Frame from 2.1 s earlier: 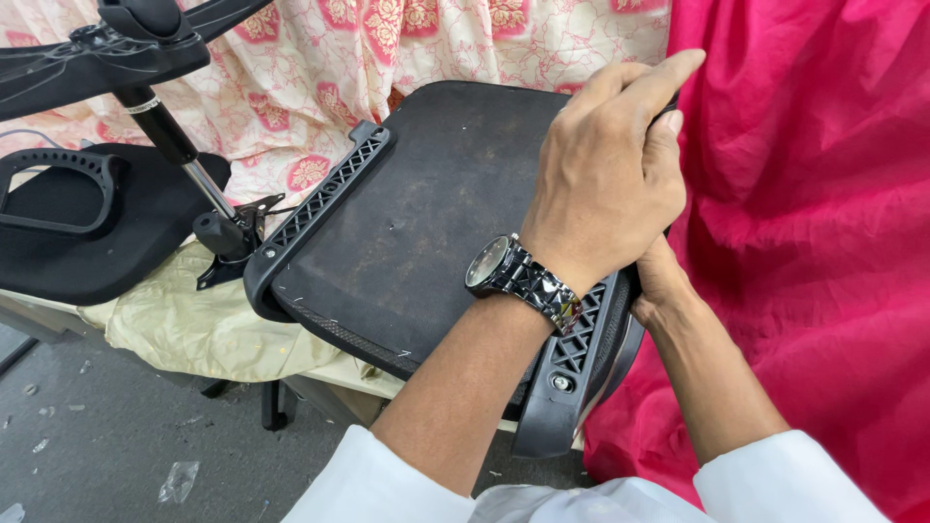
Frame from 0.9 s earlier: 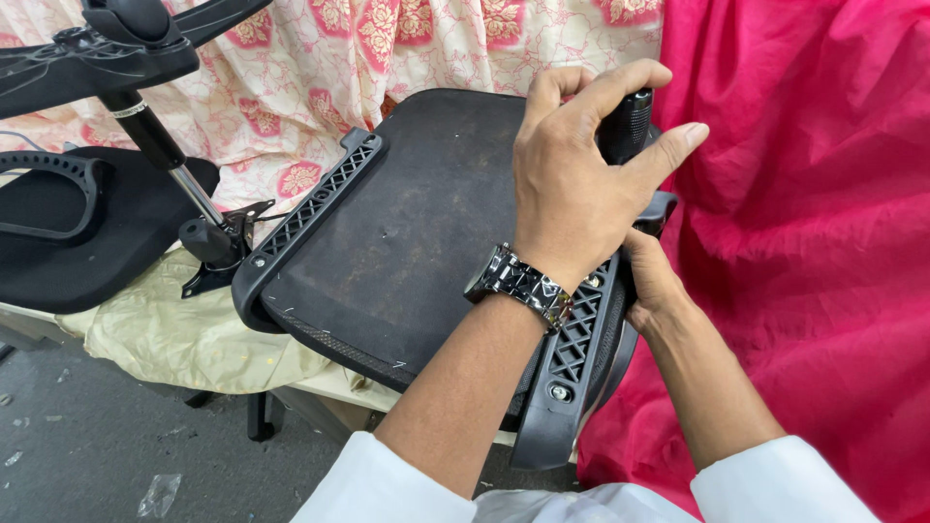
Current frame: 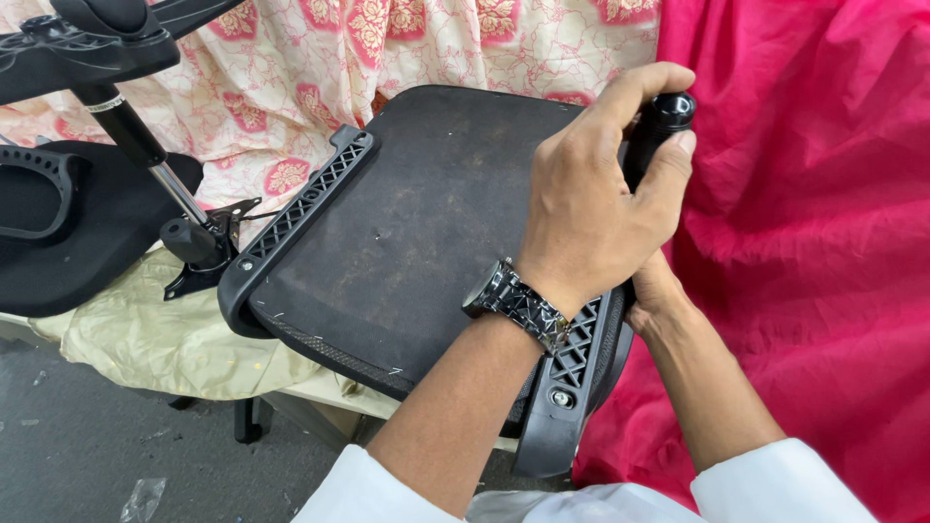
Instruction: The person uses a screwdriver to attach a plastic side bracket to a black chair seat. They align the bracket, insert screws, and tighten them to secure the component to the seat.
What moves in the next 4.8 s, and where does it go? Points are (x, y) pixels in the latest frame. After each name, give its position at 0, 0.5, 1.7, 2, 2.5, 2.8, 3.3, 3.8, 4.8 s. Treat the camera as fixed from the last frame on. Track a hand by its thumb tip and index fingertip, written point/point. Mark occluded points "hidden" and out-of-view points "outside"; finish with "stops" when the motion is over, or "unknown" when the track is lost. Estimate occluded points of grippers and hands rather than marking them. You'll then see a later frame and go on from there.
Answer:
black-handled screwdriver: (647, 150) (636, 146) (625, 162) (626, 145) (620, 148) (623, 138) (622, 124) (613, 129) (596, 131)
black lattice armrest bracket: (580, 337) (582, 337) (579, 342) (581, 348) (574, 341) (576, 346) (576, 356) (583, 334) (585, 320)
left hand: (696, 134)/(682, 80) (678, 131)/(668, 81) (699, 152)/(660, 96) (670, 128)/(666, 82) (675, 138)/(660, 81) (663, 117)/(658, 61) (646, 108)/(638, 44) (647, 107)/(645, 58) (639, 95)/(632, 50)
right hand: (611, 203)/(587, 216) (608, 207)/(581, 217) (598, 211)/(578, 220) (608, 200)/(582, 206) (604, 203)/(583, 209) (607, 200)/(581, 205) (606, 193)/(579, 196) (608, 192)/(581, 204) (602, 219)/(589, 227)

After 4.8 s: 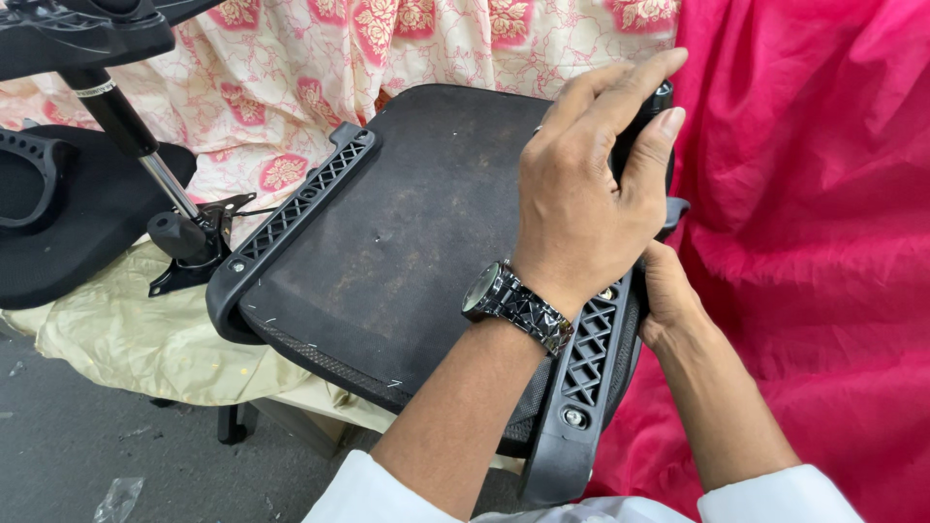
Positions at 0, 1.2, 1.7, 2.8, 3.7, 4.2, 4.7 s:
black-handled screwdriver: (631, 150) (650, 161) (667, 173) (673, 166) (694, 152) (650, 158) (668, 157)
left hand: (681, 115)/(677, 68) (712, 155)/(696, 93) (727, 156)/(710, 98) (726, 153)/(735, 101) (728, 147)/(713, 85) (727, 135)/(686, 81) (738, 157)/(705, 86)
right hand: (616, 234)/(602, 242) (619, 232)/(599, 239) (625, 220)/(601, 227) (624, 213)/(599, 215) (629, 221)/(604, 224) (622, 234)/(605, 242) (622, 231)/(603, 236)

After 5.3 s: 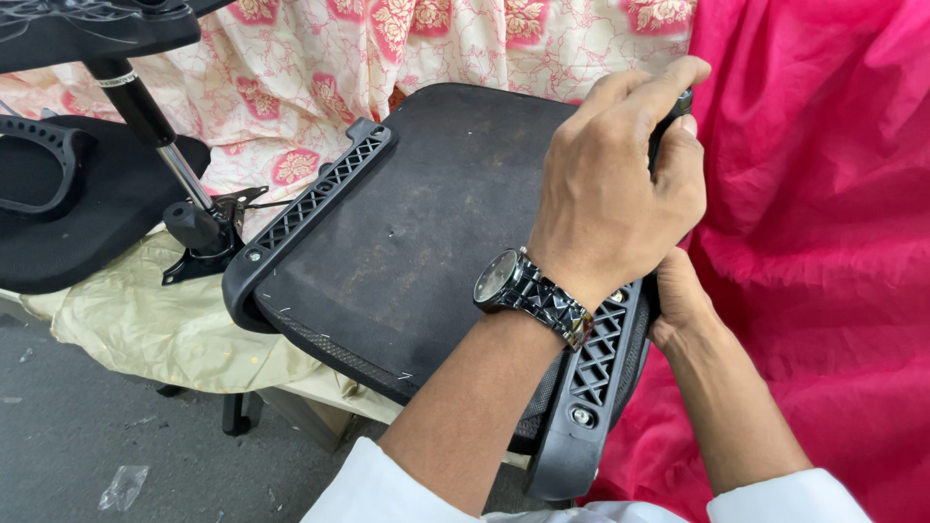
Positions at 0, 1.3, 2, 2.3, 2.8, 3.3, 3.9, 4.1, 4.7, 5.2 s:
black-handled screwdriver: (660, 145) (619, 150) (670, 155) (664, 159) (664, 159) (658, 156) (680, 159) (686, 171) (673, 154) (664, 152)
left hand: (701, 125)/(707, 61) (692, 117)/(646, 62) (729, 131)/(701, 83) (725, 129)/(690, 81) (724, 151)/(694, 88) (699, 133)/(704, 86) (728, 152)/(741, 103) (768, 171)/(749, 113) (709, 132)/(724, 87) (722, 137)/(714, 82)
right hand: (628, 231)/(609, 239) (627, 240)/(613, 244) (633, 215)/(608, 223) (626, 227)/(605, 233) (626, 226)/(605, 235) (626, 230)/(609, 237) (634, 206)/(613, 211) (633, 209)/(603, 220) stops

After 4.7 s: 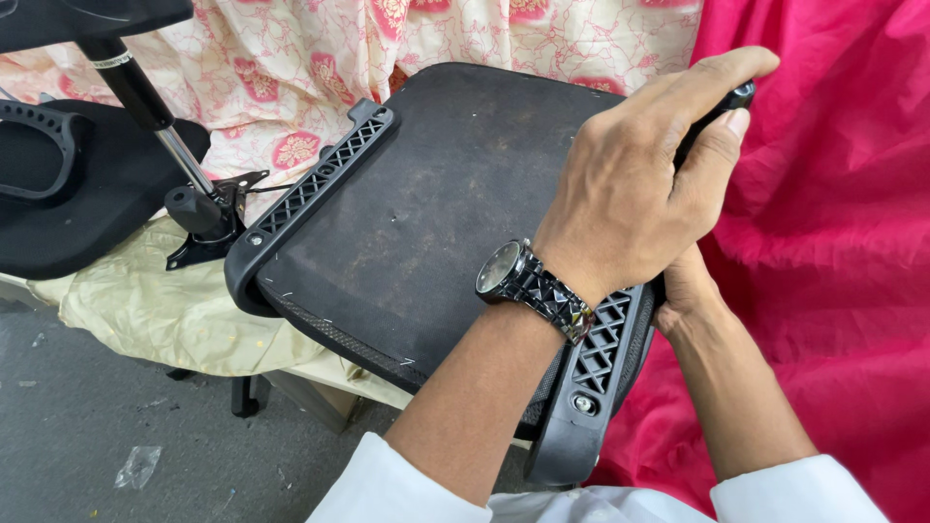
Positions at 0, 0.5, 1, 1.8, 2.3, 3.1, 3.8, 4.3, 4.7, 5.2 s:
black-handled screwdriver: (695, 138) (685, 136) (679, 140) (690, 151) (700, 140) (718, 158) (672, 142) (667, 140) (658, 167) (671, 198)
black chair seat: (456, 227) (458, 226) (459, 227) (461, 230) (462, 237) (459, 238) (460, 232) (449, 235) (449, 235) (447, 243)
black lattice armrest bracket: (607, 323) (613, 318) (612, 319) (611, 355) (614, 371) (615, 340) (606, 336) (595, 334) (595, 334) (605, 324)
left hand: (736, 113)/(755, 62) (751, 119)/(744, 57) (733, 117)/(732, 70) (725, 144)/(730, 100) (707, 152)/(737, 139) (758, 81)/(733, 165) (758, 102)/(694, 173) (765, 104)/(696, 44) (679, 174)/(569, 93) (427, 338)/(353, 363)
right hand: (646, 199)/(618, 210) (644, 192)/(619, 205) (640, 193)/(617, 207) (648, 190)/(616, 186) (648, 187)/(623, 183) (637, 218)/(620, 227) (648, 227)/(634, 246) (708, 164)/(803, 11) (657, 178)/(677, 99) (695, 176)/(723, 87)

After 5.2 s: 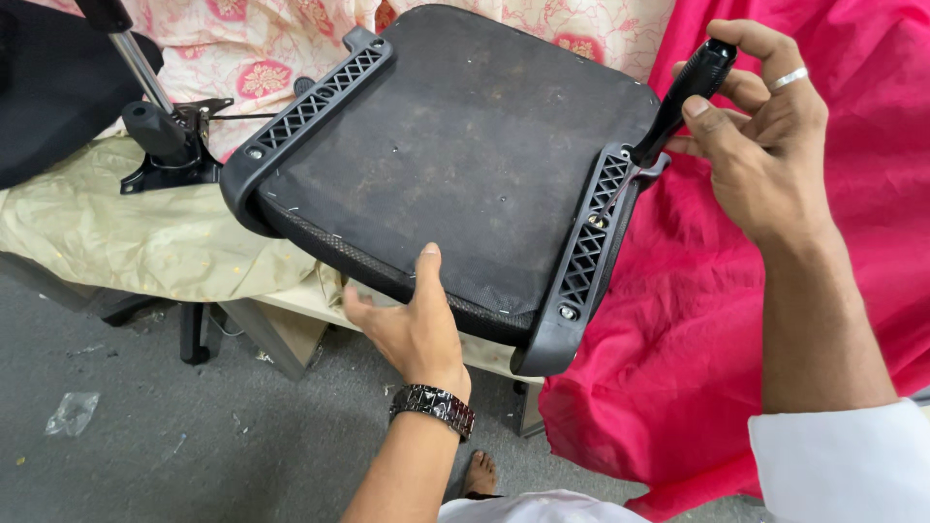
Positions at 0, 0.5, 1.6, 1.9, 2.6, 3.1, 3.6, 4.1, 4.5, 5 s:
black-handled screwdriver: (666, 123) (674, 123) (665, 110) (663, 116) (656, 108) (653, 117) (652, 113) (661, 114) (660, 120) (760, 199)
left hand: (432, 250)/(349, 280) (508, 283)/(486, 289) (502, 275)/(483, 300) (503, 276)/(488, 289) (497, 291)/(508, 281) (496, 294)/(501, 285) (493, 292)/(494, 286) (490, 293)/(493, 284) stops
right hand: (689, 103)/(720, 25) (688, 99)/(726, 29) (677, 86)/(700, 25) (676, 80)/(692, 19) (670, 86)/(685, 8) (646, 81)/(681, 14) (660, 78)/(698, 23) (673, 78)/(708, 18) (668, 76)/(706, 24) (756, 109)/(758, 86)

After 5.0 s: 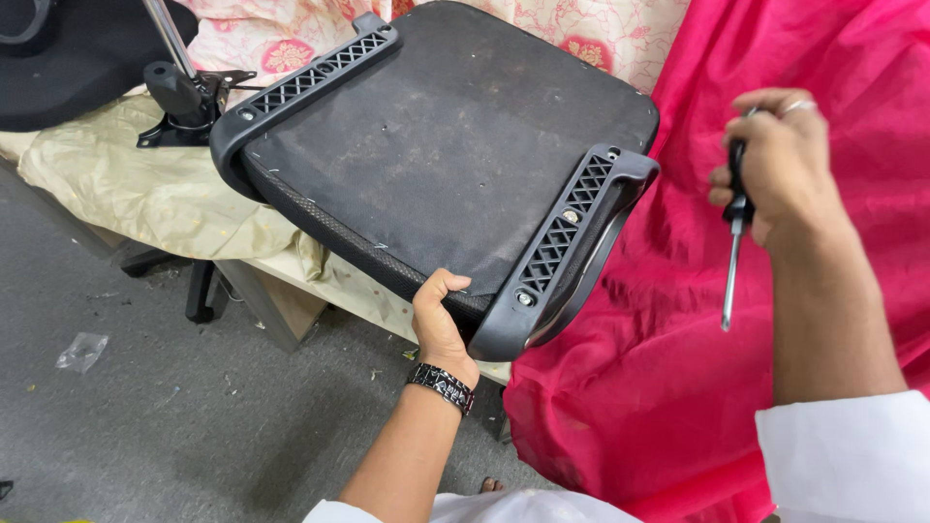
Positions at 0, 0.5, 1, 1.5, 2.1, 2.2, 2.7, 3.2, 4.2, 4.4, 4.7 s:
black-handled screwdriver: (738, 215) (655, 275) (632, 278) (588, 258) (593, 247) (594, 245) (603, 236) (596, 239) (618, 209) (572, 196) (503, 176)
black chair seat: (443, 150) (452, 162) (447, 162) (423, 158) (426, 168) (425, 173) (418, 191) (420, 180) (421, 154) (408, 157) (402, 148)
black lattice armrest bracket: (564, 240) (566, 244) (575, 219) (565, 237) (557, 251) (558, 251) (565, 239) (563, 231) (546, 226) (529, 232) (505, 264)
left hand: (459, 277)/(461, 271) (469, 260)/(372, 284) (594, 253)/(554, 229) (592, 207)/(562, 181) (584, 214)/(561, 186) (585, 214)/(561, 185) (580, 210)/(558, 177) (581, 206)/(556, 158) (577, 193)/(574, 184) (547, 197)/(544, 216) (483, 187)/(484, 208)
right hand: (739, 124)/(744, 102) (615, 190)/(616, 220) (597, 184)/(604, 224) (610, 165)/(588, 205) (588, 184)/(571, 202) (589, 187)/(572, 205) (593, 183)/(583, 208) (606, 174)/(580, 199) (685, 84)/(633, 116) (652, 91)/(601, 119) (533, 116)/(519, 125)

